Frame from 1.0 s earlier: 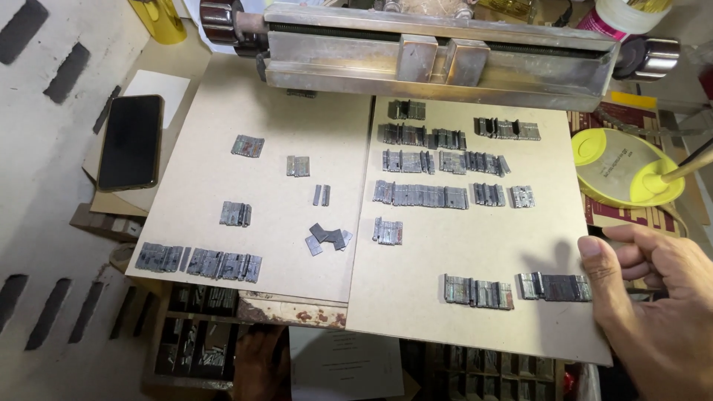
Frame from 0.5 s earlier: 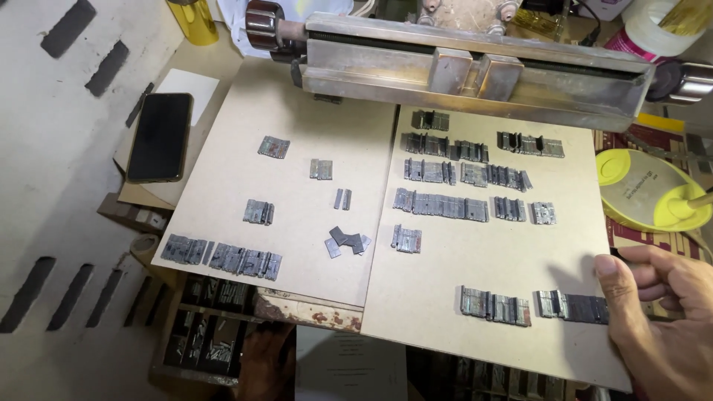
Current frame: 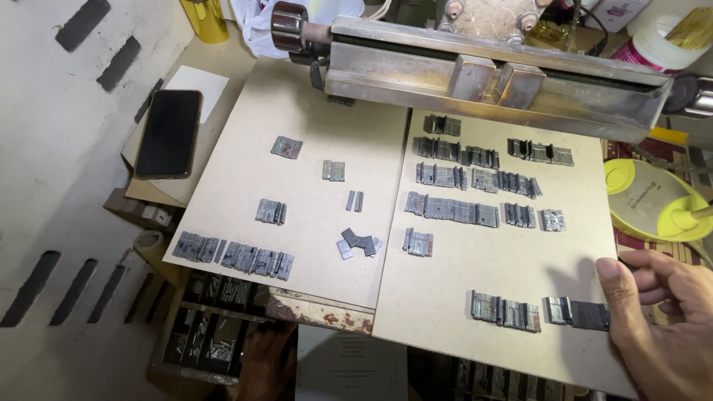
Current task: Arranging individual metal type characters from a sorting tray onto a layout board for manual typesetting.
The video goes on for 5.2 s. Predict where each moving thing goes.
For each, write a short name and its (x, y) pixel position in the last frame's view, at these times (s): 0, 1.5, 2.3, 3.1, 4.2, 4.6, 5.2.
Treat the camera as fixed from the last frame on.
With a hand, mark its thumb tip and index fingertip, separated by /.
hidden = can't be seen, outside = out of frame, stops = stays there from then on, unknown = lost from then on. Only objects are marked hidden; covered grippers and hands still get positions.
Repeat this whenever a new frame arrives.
right hand: (606, 260)/(621, 259) (621, 268)/(632, 265) (626, 274)/(636, 271) (634, 276)/(641, 269) (667, 289)/(652, 280) (690, 293)/(658, 286) outside/(593, 384)

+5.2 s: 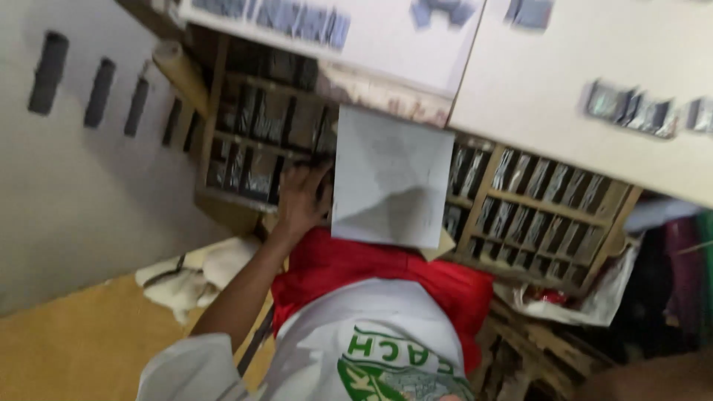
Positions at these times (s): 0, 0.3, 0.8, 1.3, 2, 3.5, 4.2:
left hand: (326, 183)/(332, 164) (321, 185)/(324, 167) (321, 186)/(322, 166) (321, 184)/(322, 166) (321, 183)/(324, 159) outside outside
right hand: (698, 239)/(674, 224) (603, 248)/(588, 234) (522, 228)/(516, 237) (522, 226)/(516, 232) (525, 225)/(523, 231) stops

